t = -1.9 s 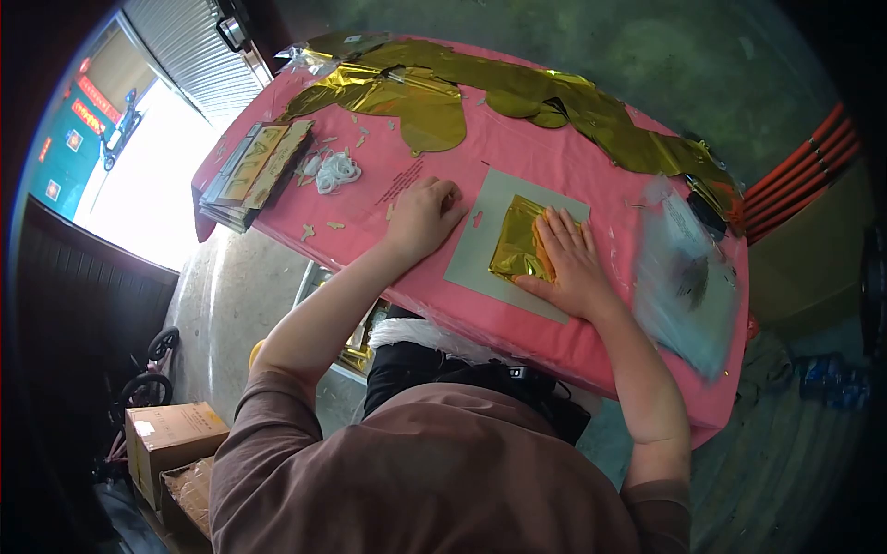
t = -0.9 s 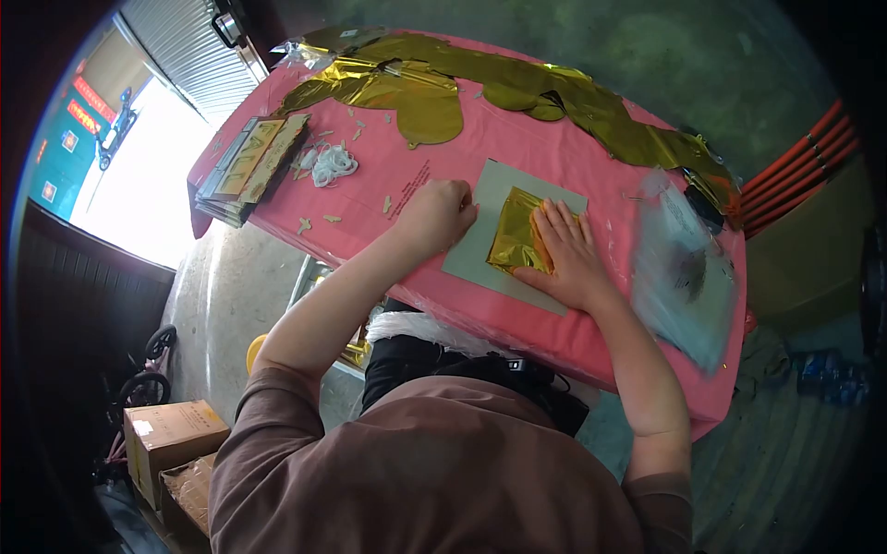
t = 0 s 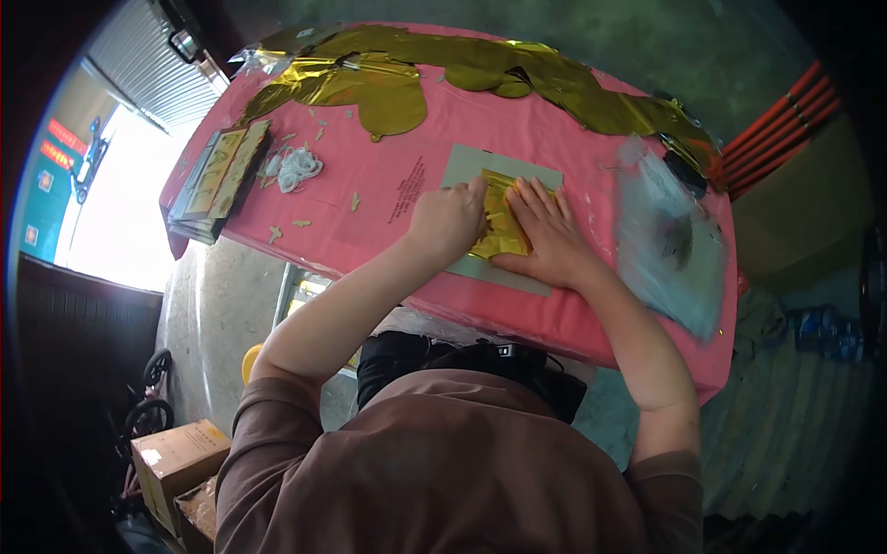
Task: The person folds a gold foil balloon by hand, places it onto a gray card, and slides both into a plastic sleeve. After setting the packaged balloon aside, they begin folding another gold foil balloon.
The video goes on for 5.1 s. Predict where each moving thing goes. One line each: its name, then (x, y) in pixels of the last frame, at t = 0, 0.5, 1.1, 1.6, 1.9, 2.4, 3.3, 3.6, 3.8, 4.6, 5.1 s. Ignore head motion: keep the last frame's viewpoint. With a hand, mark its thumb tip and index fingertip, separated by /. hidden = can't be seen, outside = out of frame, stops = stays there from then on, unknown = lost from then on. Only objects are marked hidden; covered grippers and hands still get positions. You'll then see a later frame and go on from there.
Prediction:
gold foil balloon on gray card in clear sleeve: (498, 219) (501, 219) (483, 213) (437, 204) (423, 200) (427, 202) (443, 199) (435, 190) (436, 186) (440, 181) (428, 185)
left hand: (479, 210)/(469, 201) (480, 213)/(469, 201) (479, 221)/(483, 204) (479, 216)/(485, 196) (462, 213)/(461, 189) (463, 246)/(463, 197) (492, 303)/(490, 260) (490, 304)/(493, 258) (492, 306)/(496, 261) (474, 220)/(468, 201) (472, 227)/(465, 212)
right hand: (497, 261)/(515, 188) (537, 279)/(556, 200) (520, 274)/(539, 196) (475, 262)/(494, 184) (460, 259)/(481, 180) (493, 240)/(502, 185) (497, 234)/(504, 232) (489, 230)/(492, 228) (488, 232)/(492, 229) (658, 202)/(664, 199) (646, 193)/(656, 190)

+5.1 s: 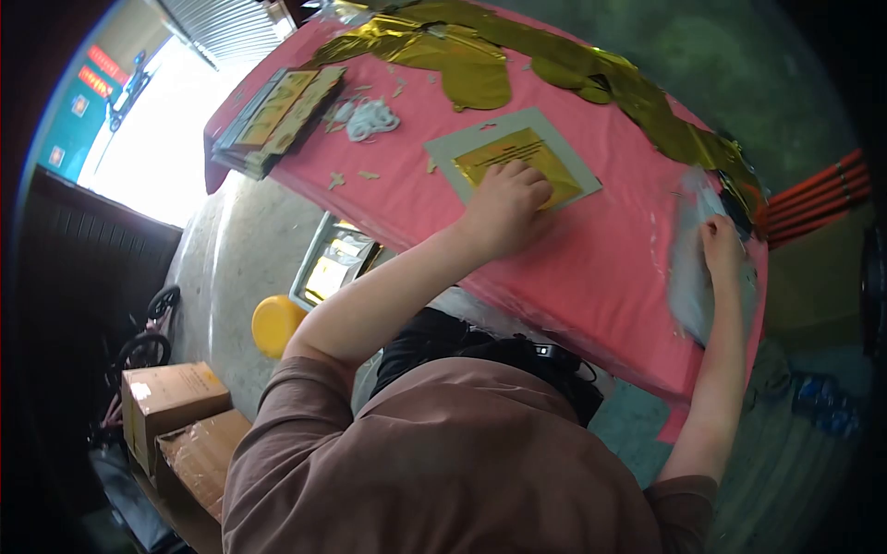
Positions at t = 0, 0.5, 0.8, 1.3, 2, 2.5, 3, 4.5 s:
right hand: (700, 224)/(709, 223) (706, 227)/(711, 228) (704, 235)/(707, 237) (693, 236)/(712, 227) (721, 239)/(729, 226) (706, 267)/(707, 266) (712, 234)/(718, 226) (593, 195)/(597, 193)

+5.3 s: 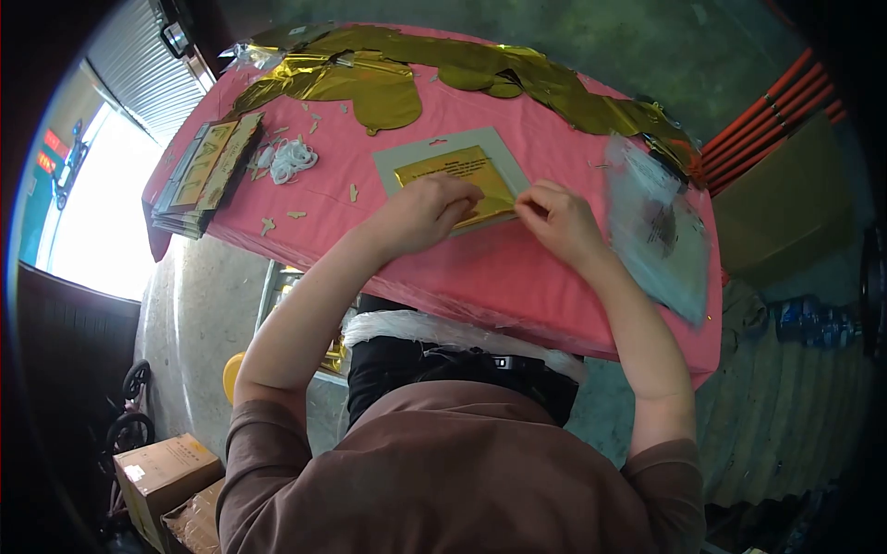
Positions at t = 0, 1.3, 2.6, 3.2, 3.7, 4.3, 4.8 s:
gold foil balloon on gray card in clear sleeve: (453, 181) (459, 183) (458, 186) (462, 212) (456, 211) (445, 212) (455, 187)
left hand: (464, 211)/(472, 202) (450, 224)/(461, 207) (449, 226)/(460, 209) (432, 283)/(437, 264) (424, 249)/(419, 245) (369, 258)/(340, 262) (379, 243)/(368, 243)
right hand: (524, 207)/(526, 203) (487, 252)/(487, 245) (628, 318)/(634, 316) (550, 308)/(541, 264) (526, 248)/(534, 249) (521, 243)/(529, 231) (525, 228)/(531, 210)

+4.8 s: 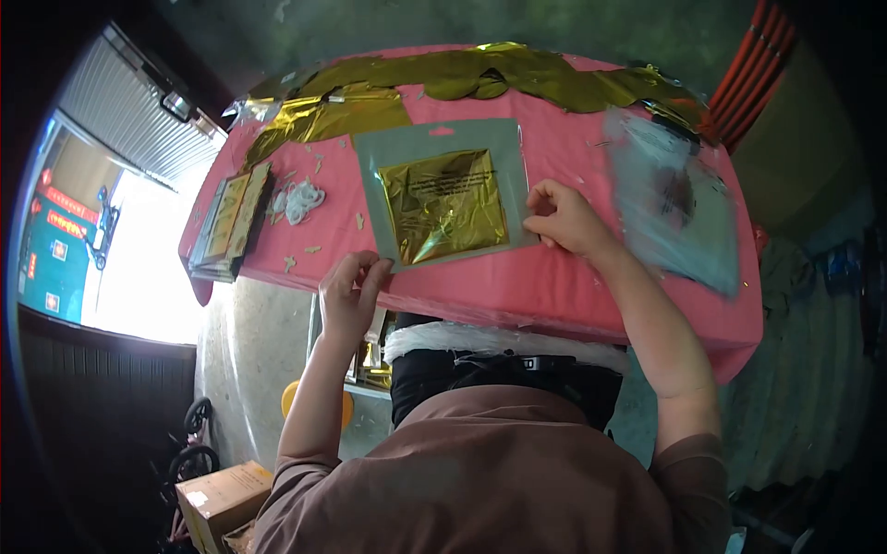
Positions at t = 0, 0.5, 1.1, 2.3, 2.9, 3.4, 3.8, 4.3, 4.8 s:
gold foil balloon on gray card in clear sleeve: (445, 198) (443, 177) (457, 182) (474, 217) (445, 207) (420, 157) (268, 268) (337, 349) hidden
left hand: (382, 264)/(374, 265) (385, 202)/(388, 189) (388, 201)/(396, 192) (417, 227)/(425, 219) (393, 195)/(401, 189) (370, 237)/(376, 219) (254, 315)/(259, 306) (322, 364)/(325, 358) (346, 318)/(348, 318)
right hand: (525, 224)/(528, 205) (523, 207)/(515, 190) (522, 207)/(518, 198) (532, 214)/(523, 195) (528, 206)/(521, 207) (496, 196)/(494, 195) (404, 273)/(392, 266) (450, 234)/(441, 235) (445, 232)/(439, 230)

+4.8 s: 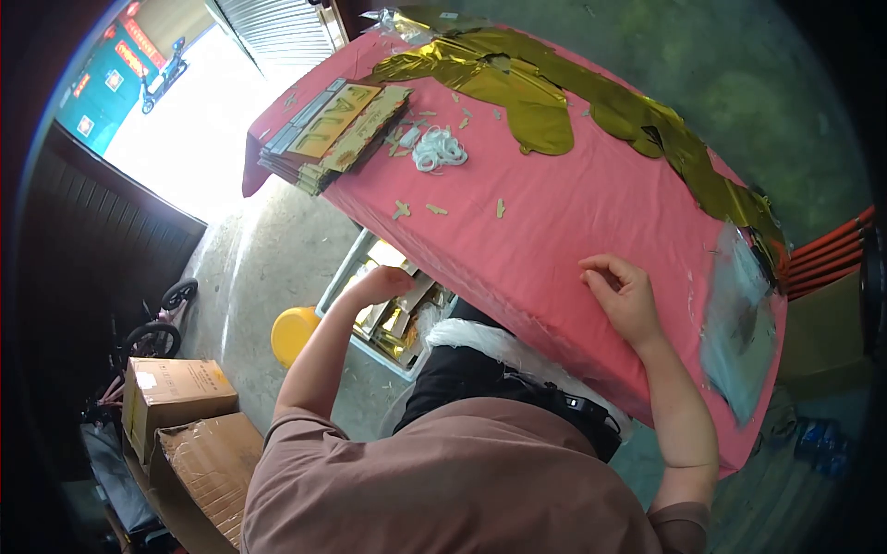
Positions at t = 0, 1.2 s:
unfolded gold foil balloon: (504, 84) (523, 75)
left hand: (408, 284)/(408, 283) (540, 128)/(527, 130)
right hand: (589, 272)/(583, 265) (552, 148)/(560, 119)

